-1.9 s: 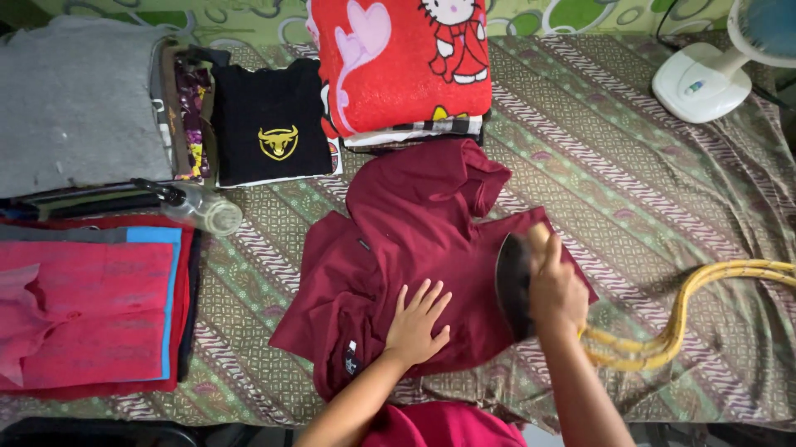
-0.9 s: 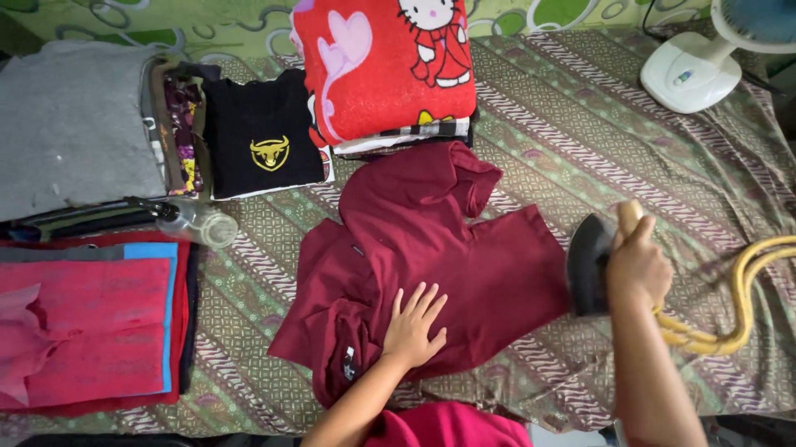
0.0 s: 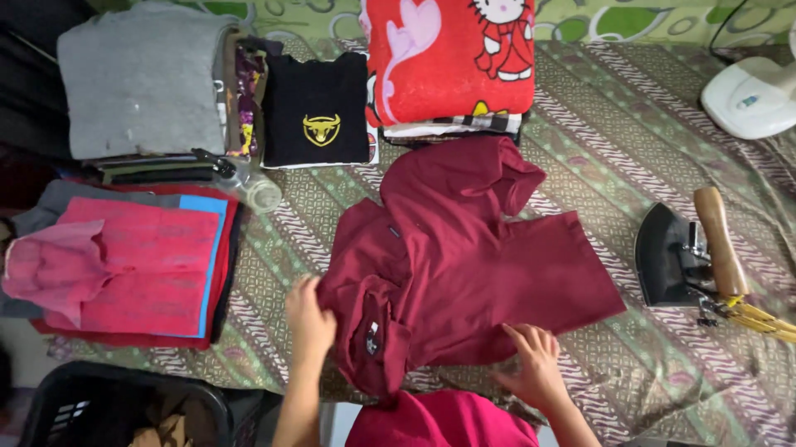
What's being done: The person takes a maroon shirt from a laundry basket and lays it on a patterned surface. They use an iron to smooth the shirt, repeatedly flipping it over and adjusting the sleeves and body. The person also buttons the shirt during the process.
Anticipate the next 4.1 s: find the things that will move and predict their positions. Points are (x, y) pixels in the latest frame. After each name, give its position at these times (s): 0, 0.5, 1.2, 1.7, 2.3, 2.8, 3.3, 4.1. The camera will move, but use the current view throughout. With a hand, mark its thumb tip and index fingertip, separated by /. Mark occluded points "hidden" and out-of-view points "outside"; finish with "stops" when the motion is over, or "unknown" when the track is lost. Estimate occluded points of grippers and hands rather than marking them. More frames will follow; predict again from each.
maroon button-up shirt: (454, 263) (453, 262) (477, 272) (568, 258) (682, 203) (544, 247) (498, 256) (448, 252)
left hand: (326, 313)/(317, 279) (320, 308)/(321, 293) (401, 335)/(391, 296) (462, 225)/(462, 226) (542, 74)/(553, 68) (386, 175)/(385, 174) (361, 253)/(342, 281) (274, 268)/(270, 261)
right hand: (494, 373)/(504, 326) (471, 343)/(478, 345) (600, 385)/(603, 355) (740, 326)/(747, 304) (719, 400)/(738, 342) (472, 366)/(471, 346) (563, 307)/(558, 293) (617, 244)/(617, 244)

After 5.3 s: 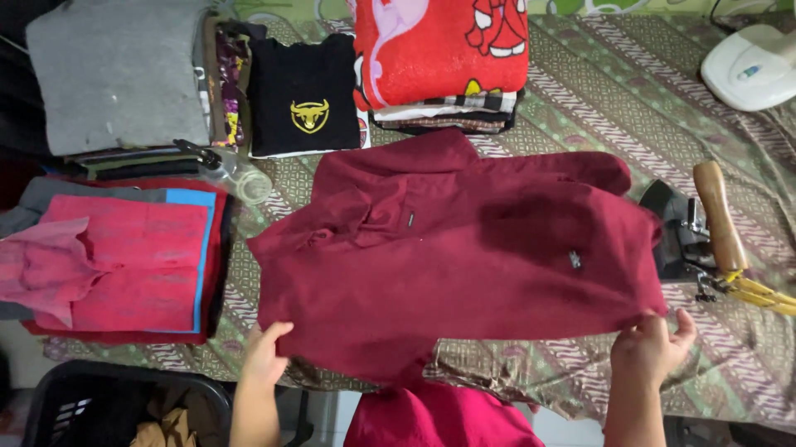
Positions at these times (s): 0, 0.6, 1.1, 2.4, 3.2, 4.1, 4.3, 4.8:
maroon button-up shirt: (454, 255) (464, 265) (462, 260) (458, 240) (478, 234) stops
left hand: (287, 327)/(287, 309) (292, 367)/(276, 350) (322, 177)/(302, 191) (299, 154)/(286, 140) (317, 220)/(325, 199) (329, 256)/(320, 256) (327, 259)/(320, 257) (281, 240)/(267, 237)
right hand: (649, 313)/(670, 309) (676, 358)/(723, 371) (569, 213)/(583, 216) (592, 147)/(591, 135) (525, 239)/(549, 215) (521, 242)/(546, 220) (522, 241)/(546, 219) (513, 233)/(531, 214)

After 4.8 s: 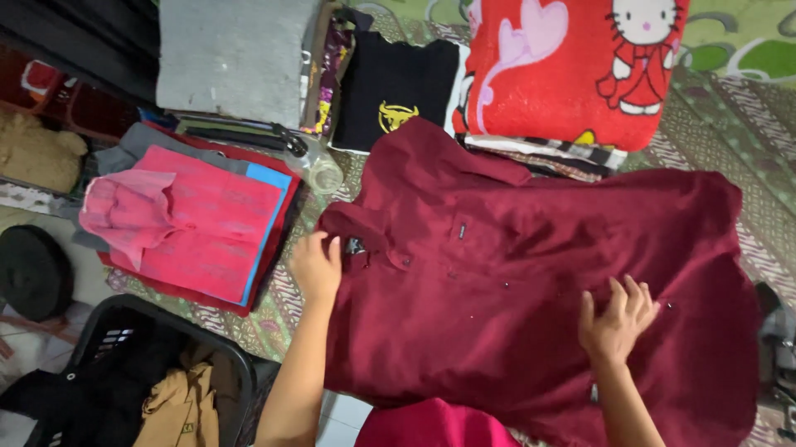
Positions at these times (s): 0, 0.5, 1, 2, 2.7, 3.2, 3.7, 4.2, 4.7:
maroon button-up shirt: (541, 286) (525, 279) (508, 270) (516, 268) stops
left hand: (341, 241)/(328, 235) (330, 248)/(316, 244) (312, 252)/(309, 260) (365, 239)/(356, 245) (379, 245)/(377, 245) (381, 247)/(380, 249) (380, 248)/(380, 247) (378, 248)/(380, 247) (382, 242)/(379, 247)
right hand: (581, 291)/(606, 277) (340, 234)/(336, 211) (329, 201)/(333, 200) (388, 242)/(396, 234) (389, 246)/(396, 239) (388, 249)/(395, 242) (386, 249)/(390, 242) (385, 250)/(385, 242) (379, 249)/(382, 246)

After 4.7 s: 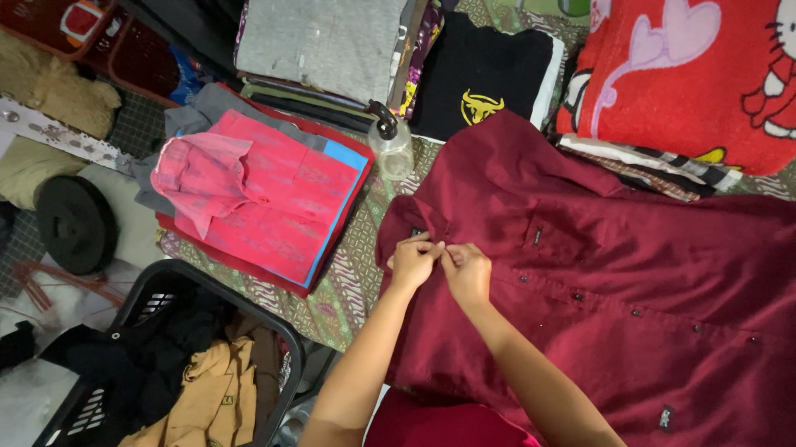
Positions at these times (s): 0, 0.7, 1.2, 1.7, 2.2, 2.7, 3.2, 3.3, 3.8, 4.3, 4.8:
maroon button-up shirt: (591, 300) (591, 301) (597, 306) (593, 314) (586, 311) (589, 315) (610, 330) stops
left hand: (443, 246)/(438, 250) (442, 247)/(434, 248) (411, 264)/(395, 256) (393, 286)/(366, 278) (388, 315)/(371, 320) (384, 323)/(366, 314) (627, 406)/(615, 368) (659, 445)/(657, 390) outside/(687, 437) outside (469, 395)/(462, 371)
right hand: (443, 255)/(447, 252) (449, 257)/(450, 248) (627, 343)/(657, 330) outside outside outside outside outside outside outside outside

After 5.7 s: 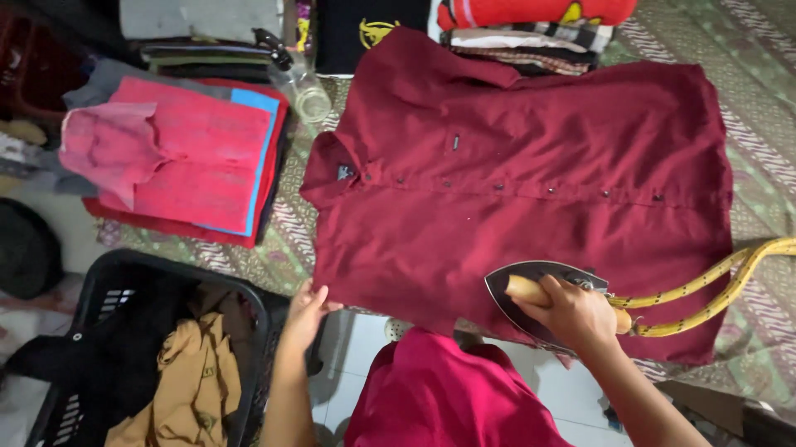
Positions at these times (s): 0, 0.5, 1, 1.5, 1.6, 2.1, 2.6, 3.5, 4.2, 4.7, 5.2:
iron with wooden handle and yellow hose: (551, 304) (526, 284) (521, 282) (499, 284) (487, 284) (436, 268) (435, 265) (418, 271) (382, 241) (400, 252) (473, 243)
left hand: (338, 292)/(335, 285) (367, 291)/(363, 283) (339, 339)/(349, 326) (364, 368)/(364, 352) (358, 368)/(358, 359) (392, 365)/(387, 336) (360, 403)/(355, 387) (324, 308)/(333, 313) (332, 284)/(319, 272) (325, 287)/(311, 275) (380, 251)/(373, 230)
right hand: (524, 307)/(549, 294) (493, 273)/(520, 263) (485, 270)/(511, 252) (463, 284)/(496, 274) (453, 286)/(483, 271) (398, 260)/(422, 245) (396, 261)/(417, 244) (379, 273)/(401, 258) (333, 234)/(356, 221) (354, 247)/(378, 231) (432, 234)/(461, 224)

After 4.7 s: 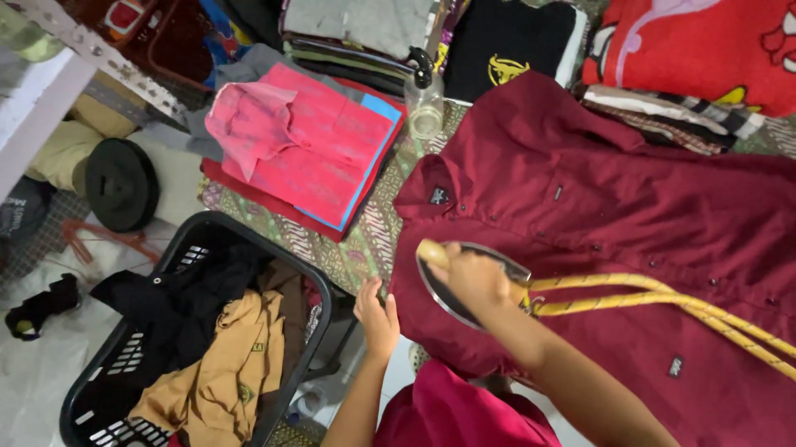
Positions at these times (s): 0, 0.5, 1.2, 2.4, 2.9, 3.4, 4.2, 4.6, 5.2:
iron with wooden handle and yellow hose: (473, 282) (554, 293) (778, 384) (580, 378) outside (692, 396) outside (717, 360) (500, 262)
left hand: (392, 296)/(381, 280) (456, 276)/(453, 254) (447, 267)/(438, 237) (465, 312)/(460, 271) (458, 311)/(455, 270) (442, 273)/(428, 239) (435, 270)/(419, 234) (429, 268)/(414, 233) (412, 267)/(399, 232)
right hand: (434, 266)/(460, 256) (516, 274)/(547, 271) (758, 362)/outside (530, 390)/(558, 369) outside (652, 382)/(700, 395) outside (684, 351)/(727, 350) (462, 247)/(483, 237)

